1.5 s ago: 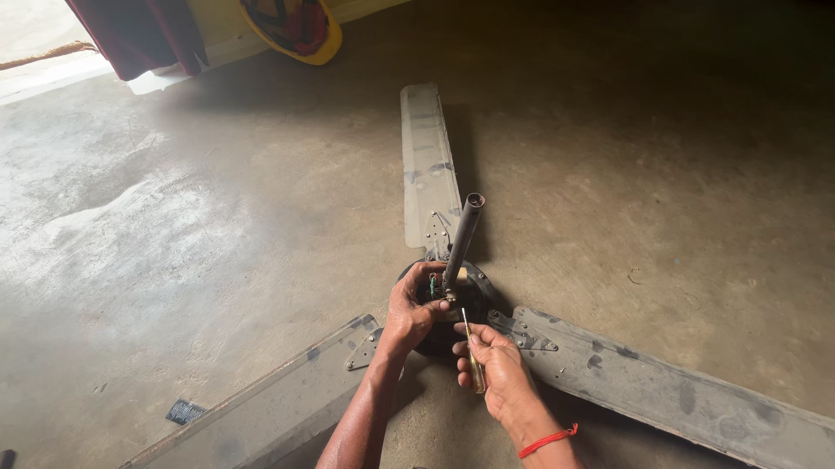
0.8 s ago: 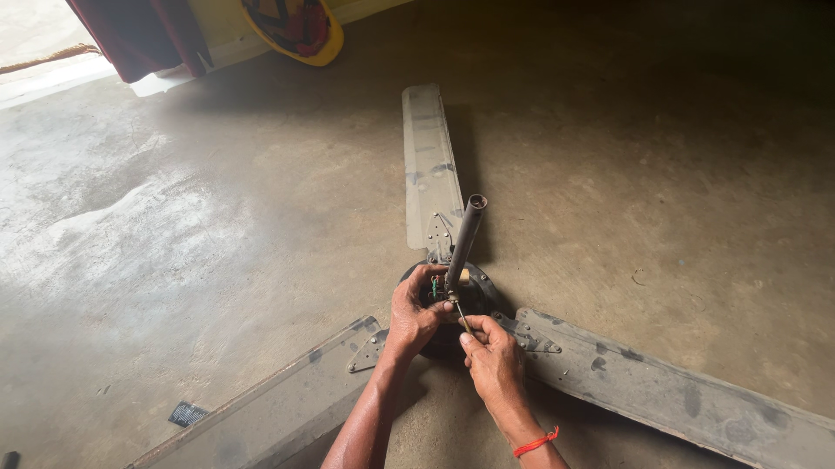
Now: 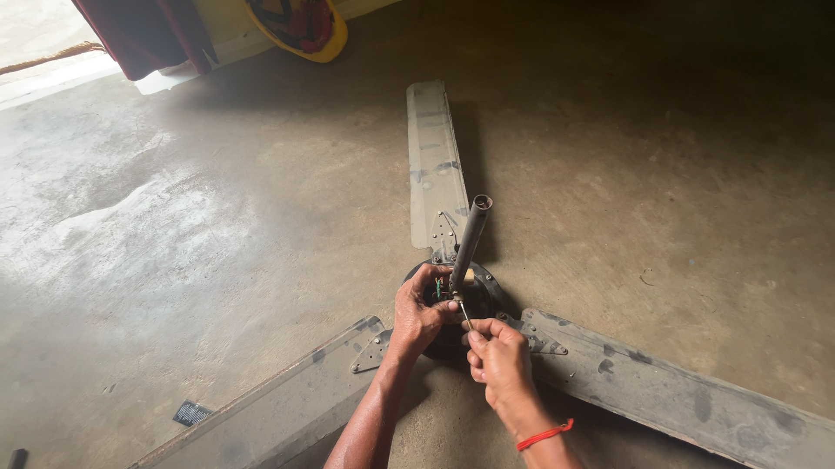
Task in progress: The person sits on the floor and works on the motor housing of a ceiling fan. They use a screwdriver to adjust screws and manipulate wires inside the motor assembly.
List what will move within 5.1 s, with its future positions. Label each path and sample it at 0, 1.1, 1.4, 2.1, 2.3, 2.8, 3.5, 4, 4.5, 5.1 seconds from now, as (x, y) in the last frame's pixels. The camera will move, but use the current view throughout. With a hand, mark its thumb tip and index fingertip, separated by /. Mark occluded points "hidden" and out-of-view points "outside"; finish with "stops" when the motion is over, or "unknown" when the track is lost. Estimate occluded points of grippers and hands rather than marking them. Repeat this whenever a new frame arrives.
yellow tester screwdriver: (471, 328) (475, 349) (481, 330) (484, 319) (485, 318) (480, 308) (484, 343) (476, 386) (474, 413) (471, 448)
left hand: (457, 309)/(449, 275) (456, 303)/(451, 267) (458, 305)/(450, 268) (455, 308)/(448, 259) (456, 309)/(450, 261) (456, 308)/(452, 263) (447, 307)/(440, 262) (395, 300)/(378, 265) (408, 360)/(394, 332) (447, 405)/(441, 380)
right hand: (471, 334)/(466, 329) (474, 333)/(466, 331) (476, 334)/(474, 327) (480, 324)/(479, 308) (481, 322)/(478, 305) (485, 316)/(479, 301) (485, 349)/(482, 336) (489, 385)/(480, 377) (486, 410)/(480, 396) (465, 412)/(468, 401)

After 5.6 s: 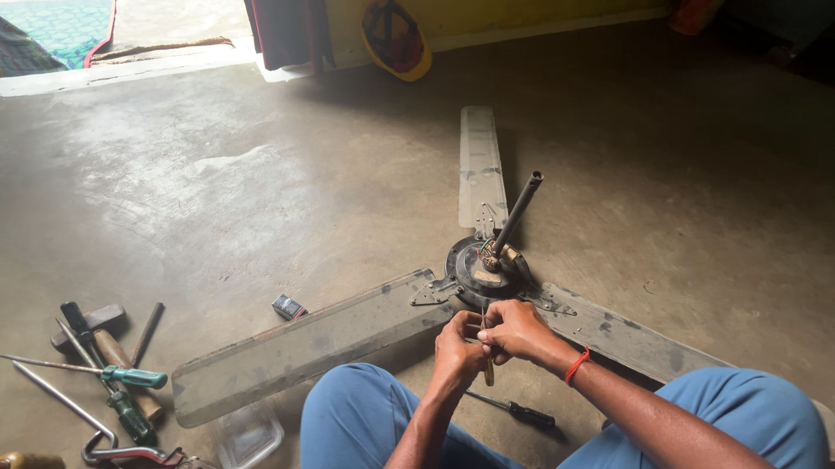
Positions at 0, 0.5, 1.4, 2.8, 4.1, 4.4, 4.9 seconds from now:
yellow tester screwdriver: (487, 358) (483, 316) hidden (517, 384) (517, 384) (517, 384) hidden
left hand: (488, 345)/(484, 323) (485, 338)/(484, 310) (466, 280)/(467, 242) outside/(436, 346) (501, 346)/(501, 275) (482, 348)/(501, 285) (471, 348)/(484, 287)
right hand: (482, 333)/(489, 335) (479, 333)/(482, 328) (496, 295)/(494, 295) (730, 389)/(731, 381) (535, 300)/(533, 288) (510, 338)/(510, 322) (488, 373)/(486, 353)

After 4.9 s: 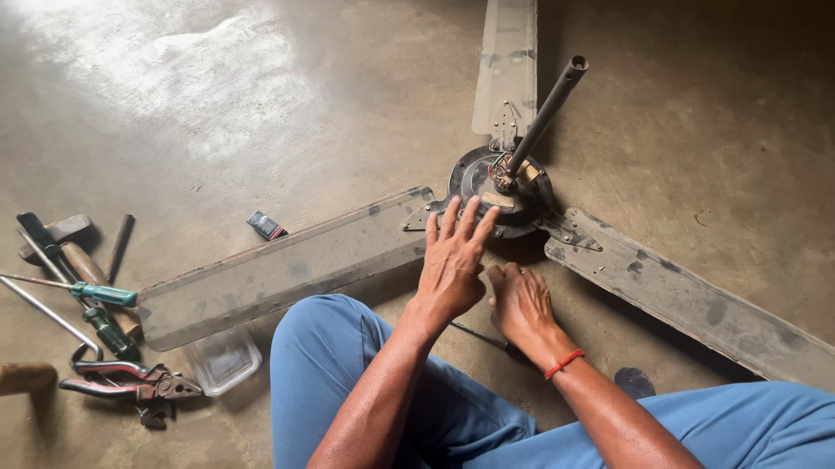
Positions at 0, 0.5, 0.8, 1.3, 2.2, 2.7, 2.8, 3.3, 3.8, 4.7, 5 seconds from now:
yellow tester screwdriver: hidden hidden hidden (460, 204) (510, 151) (530, 136) (530, 133) (519, 125) (515, 146) (520, 138) (520, 137)
left hand: (476, 274)/(495, 208) (457, 269)/(503, 221) (459, 250)/(480, 206) (444, 225)/(463, 207) (476, 193)/(485, 157) (472, 201)/(483, 146) (468, 202)/(473, 147) (462, 199)/(462, 151) (472, 190)/(466, 135) (464, 203)/(459, 140) (458, 204)/(459, 143)
right hand: (494, 297)/(495, 278) (501, 284)/(483, 252) (517, 236)/(487, 219) (491, 219)/(486, 200) (526, 170)/(522, 154) (548, 163)/(543, 148) (548, 164)/(545, 147) (544, 153)/(553, 128) (541, 164)/(551, 139) (517, 160)/(525, 154) (516, 161)/(521, 153)

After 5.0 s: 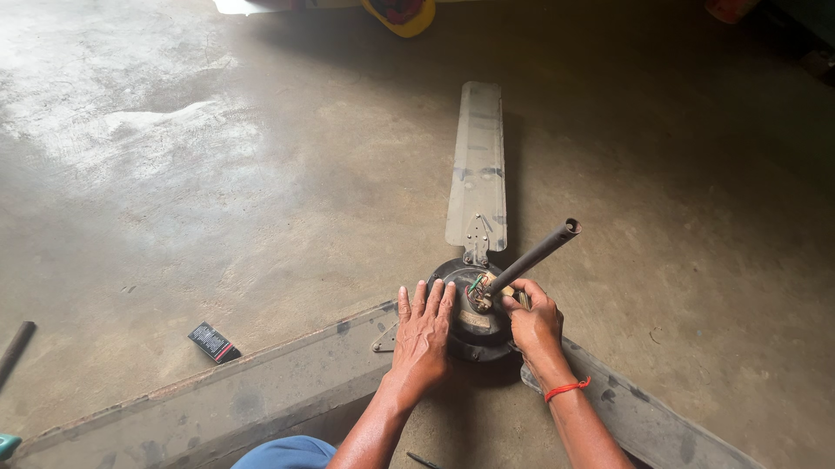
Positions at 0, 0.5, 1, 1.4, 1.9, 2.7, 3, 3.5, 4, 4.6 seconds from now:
yellow tester screwdriver: (522, 300) (525, 282) hidden hidden hidden (503, 356) (511, 351) (517, 342) (512, 349) (504, 365)
left hand: (441, 345)/(448, 281) (437, 337)/(446, 279) (436, 340)/(451, 278) (436, 345)/(456, 277) (443, 348)/(461, 279) (456, 359)/(462, 281) (453, 361)/(464, 282) (461, 344)/(483, 299) (460, 335)/(474, 297) (459, 335)/(471, 298)
right hand: (504, 300)/(509, 290) (504, 286)/(500, 266) (511, 307)/(505, 293) (512, 311)/(506, 296) (506, 330)/(499, 312) (487, 358)/(488, 325) (497, 348)/(497, 326) (504, 334)/(504, 316) (506, 333)/(503, 316) (511, 330)/(508, 315)

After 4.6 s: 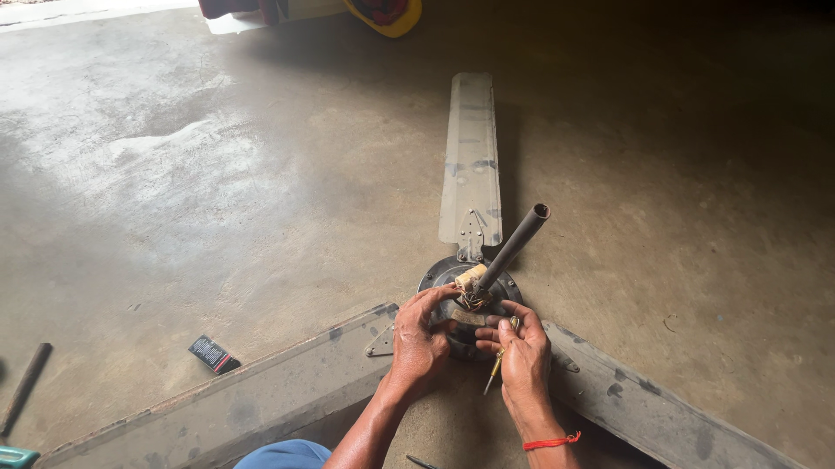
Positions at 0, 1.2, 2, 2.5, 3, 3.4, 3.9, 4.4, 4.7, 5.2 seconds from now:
yellow tester screwdriver: (501, 354) (521, 322) (490, 371) (483, 369) (485, 366) (486, 367) (489, 367) (486, 368) stops
left hand: (449, 328)/(457, 290) (451, 329)/(454, 287) (451, 330)/(451, 289) (449, 332)/(454, 292) (450, 336)/(454, 286) (450, 336)/(453, 285) (443, 332)/(449, 281) (451, 327)/(452, 289) (455, 320)/(457, 297) (458, 305)/(456, 307)
right hand: (505, 319)/(502, 304) (538, 300)/(547, 294) (481, 317)/(476, 320) (476, 312)/(473, 315) stops

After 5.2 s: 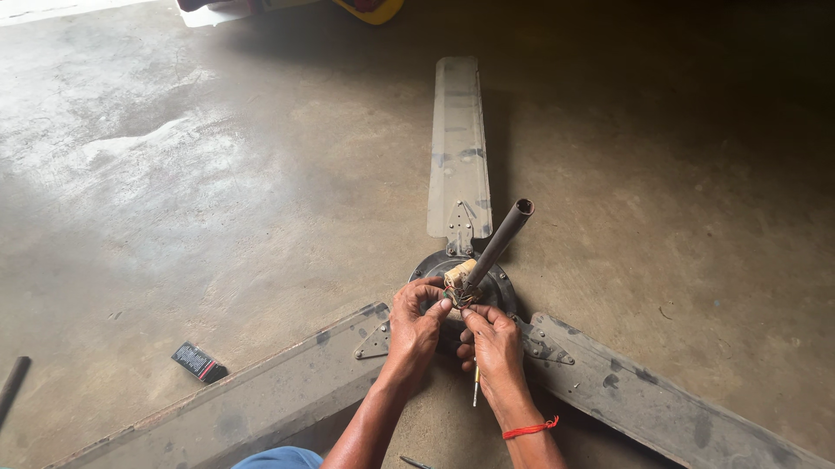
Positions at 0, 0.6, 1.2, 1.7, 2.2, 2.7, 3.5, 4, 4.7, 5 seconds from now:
yellow tester screwdriver: (478, 371) (477, 372) (476, 371) (477, 371) (477, 370) (477, 386) (484, 370) (504, 332) (525, 308) (521, 323)
left hand: (449, 302)/(446, 305) (443, 302)/(441, 307) (443, 302)/(443, 308) (444, 301)/(445, 309) (447, 303)/(447, 308) (447, 302)/(446, 303) (447, 308)/(448, 284) stops
right hand: (467, 310)/(463, 312) (466, 310)/(463, 312) (465, 310)/(462, 312) (467, 309)/(462, 312) (465, 309)/(461, 311) (474, 307)/(472, 308) (479, 303)/(481, 303) (527, 291)/(525, 295) (540, 300)/(554, 293) (535, 314)/(545, 317)

